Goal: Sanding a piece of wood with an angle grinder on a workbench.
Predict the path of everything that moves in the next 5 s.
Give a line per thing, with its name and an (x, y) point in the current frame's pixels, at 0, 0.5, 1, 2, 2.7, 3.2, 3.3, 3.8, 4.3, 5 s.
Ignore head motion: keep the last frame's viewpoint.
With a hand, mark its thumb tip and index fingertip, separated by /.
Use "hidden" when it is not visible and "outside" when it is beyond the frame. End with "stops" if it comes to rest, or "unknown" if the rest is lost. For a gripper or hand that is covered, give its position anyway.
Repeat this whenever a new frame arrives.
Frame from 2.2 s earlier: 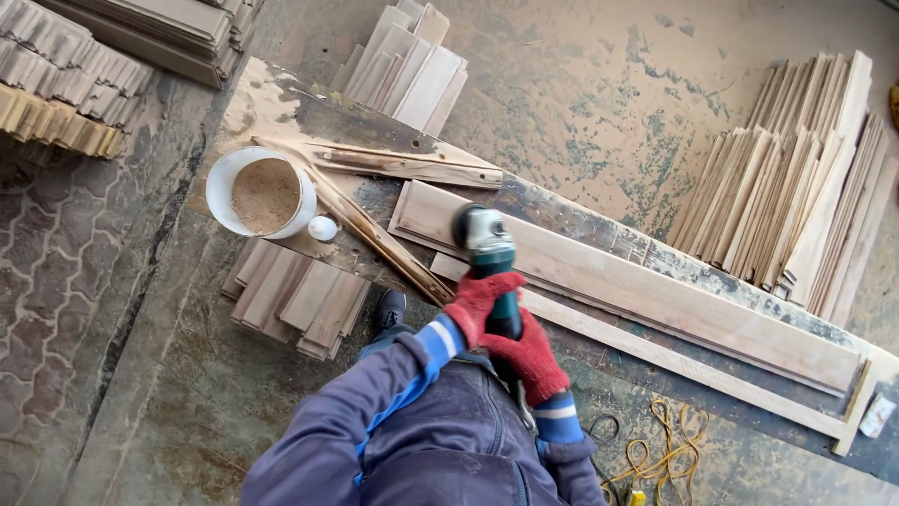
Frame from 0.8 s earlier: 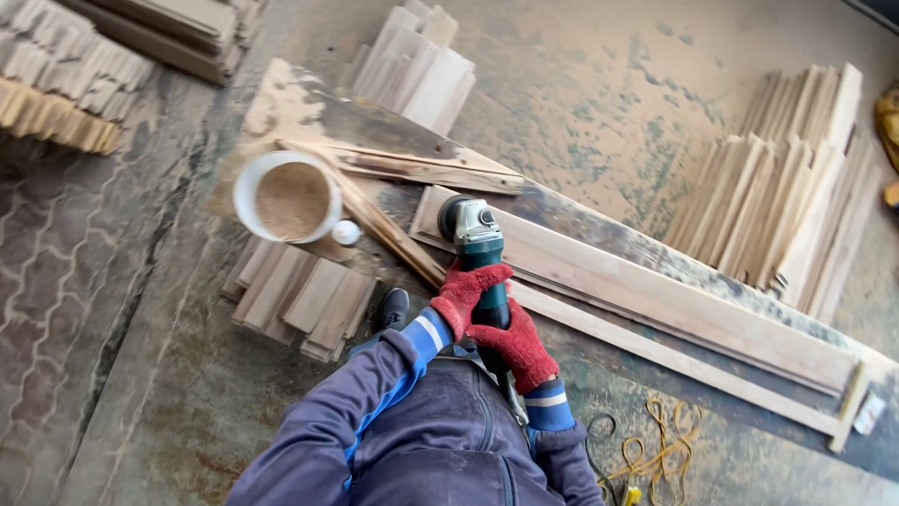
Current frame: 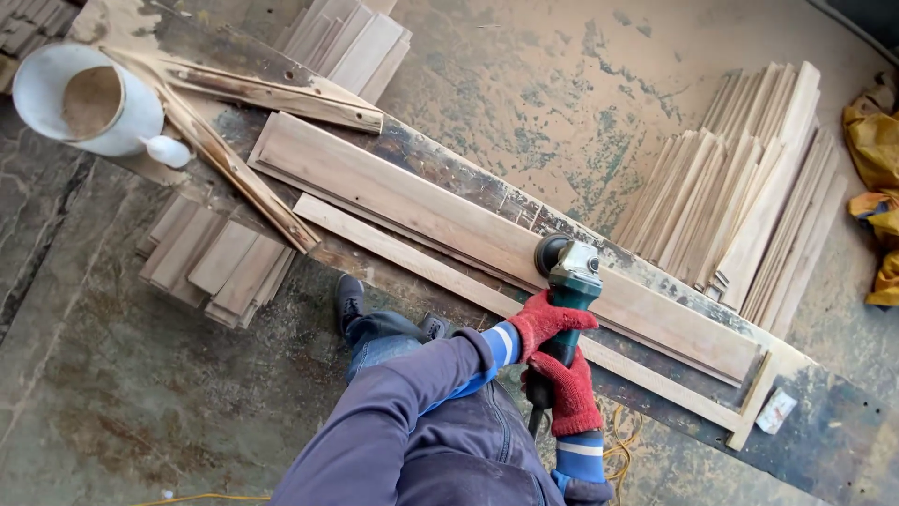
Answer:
teal and silver angle grinder: (570, 294) (522, 265) (492, 244) (553, 277) (423, 216) (527, 254) (557, 276) (525, 269) (462, 257) (506, 281)
left hand: (587, 323)/(579, 310) (541, 293)/(534, 284) (517, 271)/(504, 260) (566, 304)/(558, 295) (457, 236)/(443, 231) (546, 283)/(536, 273) (572, 302)/(564, 294) (542, 295)/(537, 288) (482, 284)/(477, 276) (522, 310)/(516, 300)
right hand: (537, 361)/(544, 345) (504, 338)/(510, 323) (466, 317)/(486, 310) (514, 340)/(515, 333) (403, 295)/(430, 283) (494, 325)/(502, 319) (518, 340)/(520, 331) (494, 341)/(498, 330) (448, 339)/(460, 317) (480, 354)/(486, 343)

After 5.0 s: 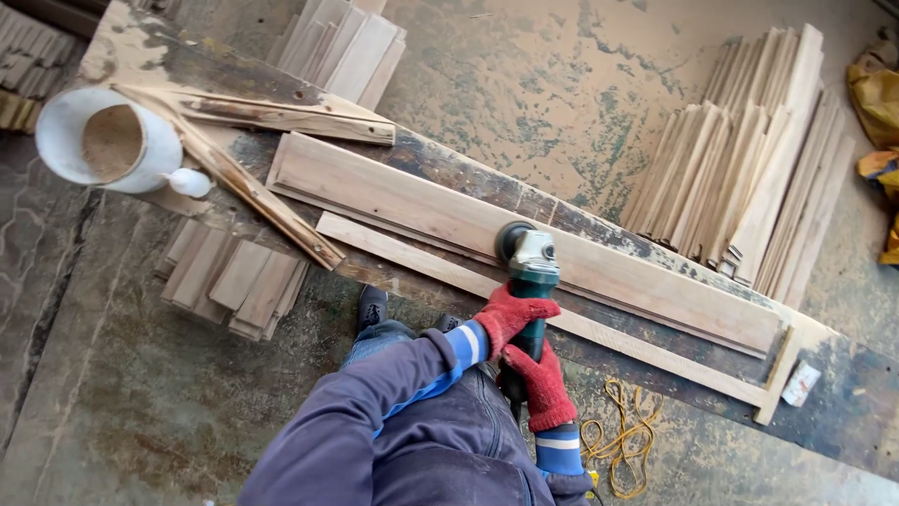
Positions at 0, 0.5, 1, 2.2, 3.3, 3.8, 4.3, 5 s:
teal and silver angle grinder: (531, 282) (555, 287) (475, 261) (478, 255) (510, 276) (426, 244) (457, 240) (488, 243)
left hand: (550, 311)/(543, 300) (572, 316)/(560, 303) (498, 285)/(489, 276) (499, 278)/(489, 267) (526, 300)/(521, 289) (454, 274)/(445, 265) (479, 266)/(468, 253) (502, 268)/(498, 260)
right hand: (511, 355)/(515, 343) (527, 354)/(529, 346) (472, 338)/(479, 321) (471, 329)/(477, 320) (491, 344)/(494, 335) (408, 321)/(427, 304) (424, 305)/(441, 303) (464, 310)/(465, 306)

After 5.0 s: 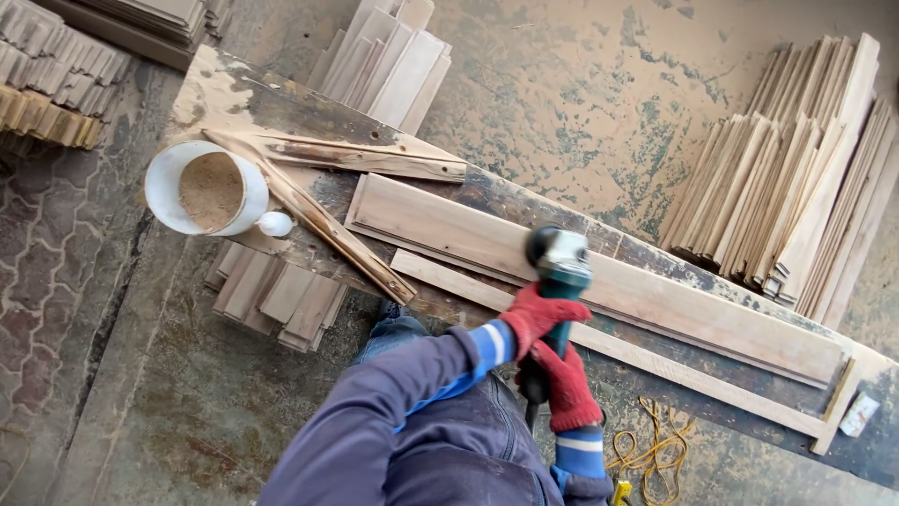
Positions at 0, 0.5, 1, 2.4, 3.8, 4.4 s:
teal and silver angle grinder: (560, 284) (547, 286) (411, 234) (479, 267) (708, 335) (675, 326)
left hand: (581, 314)/(570, 301) (566, 315)/(555, 301) (449, 250)/(438, 244) (495, 297)/(490, 286) (732, 370)/(698, 345) (713, 358)/(678, 336)
right hand: (537, 349)/(534, 343) (527, 350)/(524, 346) (402, 310)/(423, 302) (468, 337)/(471, 331) (672, 385)/(675, 386) (651, 384)/(655, 377)

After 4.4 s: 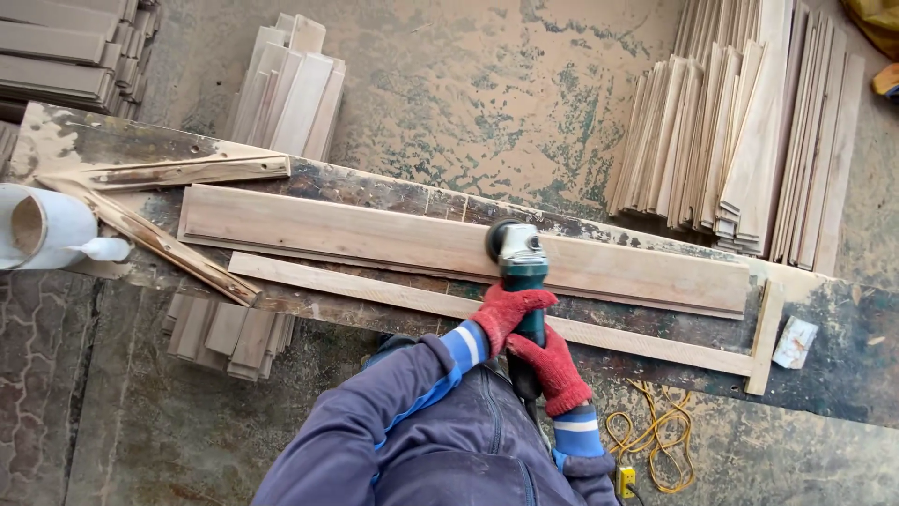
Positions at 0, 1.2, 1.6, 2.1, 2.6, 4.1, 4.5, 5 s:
teal and silver angle grinder: (523, 275) (499, 255) (412, 244) (577, 277) (527, 281) (510, 295) (453, 301) (454, 305)
left hand: (558, 300)/(537, 286) (527, 278)/(510, 267) (454, 249)/(438, 249) (594, 303)/(584, 294) (553, 307)/(536, 294) (372, 224)/(373, 210) (367, 227)/(373, 212) (362, 229)/(368, 212)
right hand: (502, 341)/(516, 334) (483, 321)/(499, 317) (409, 313)/(433, 302) (556, 339)/(549, 336) (510, 343)/(516, 341) (475, 345)/(496, 329) (418, 355)/(443, 334) (411, 353)/(441, 329)

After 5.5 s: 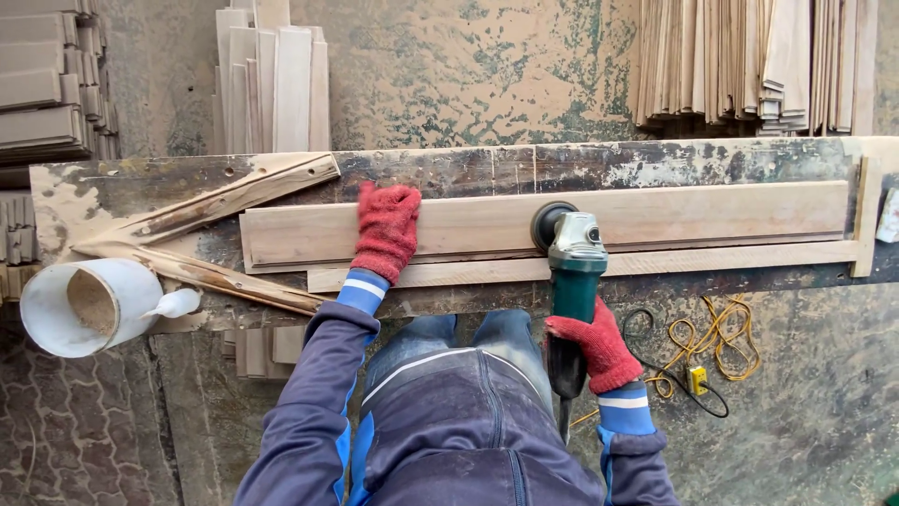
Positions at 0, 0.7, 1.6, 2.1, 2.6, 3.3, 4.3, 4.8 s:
teal and silver angle grinder: (575, 270) (590, 261) (540, 246) (468, 267) (644, 236) (729, 253) (717, 234) (788, 229)
left hand: (415, 212)/(419, 198) (400, 209)/(398, 208) (385, 184)/(396, 195) (377, 176)/(400, 182) (414, 186)/(390, 204) (557, 195)/(547, 196) (552, 194)/(540, 199) (550, 196)/(536, 202)
right hand: (537, 327)/(556, 302) (552, 319)/(570, 295) (518, 313)/(532, 277) (464, 337)/(476, 288) (617, 297)/(629, 274) (713, 306)/(715, 276) (706, 288)/(706, 256) (757, 276)/(765, 251)

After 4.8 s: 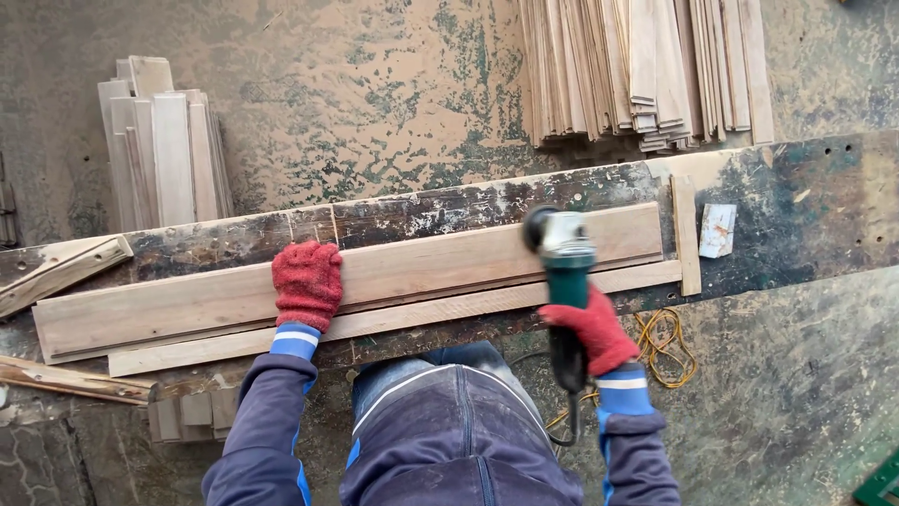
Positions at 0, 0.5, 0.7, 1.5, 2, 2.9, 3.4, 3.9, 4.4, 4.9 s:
teal and silver angle grinder: (566, 264) (539, 263) (609, 260) (636, 247) (560, 292) (536, 294) (492, 301) (528, 264) (431, 282) (536, 268)
right hand: (537, 315)/(554, 287) (510, 319)/(529, 288) (569, 302)/(588, 287) (600, 288)/(614, 275) (533, 344)/(555, 307) (505, 342)/(528, 302) (458, 355)/(485, 314) (495, 311)/(520, 282) (406, 335)/(436, 293) (506, 306)/(534, 282)

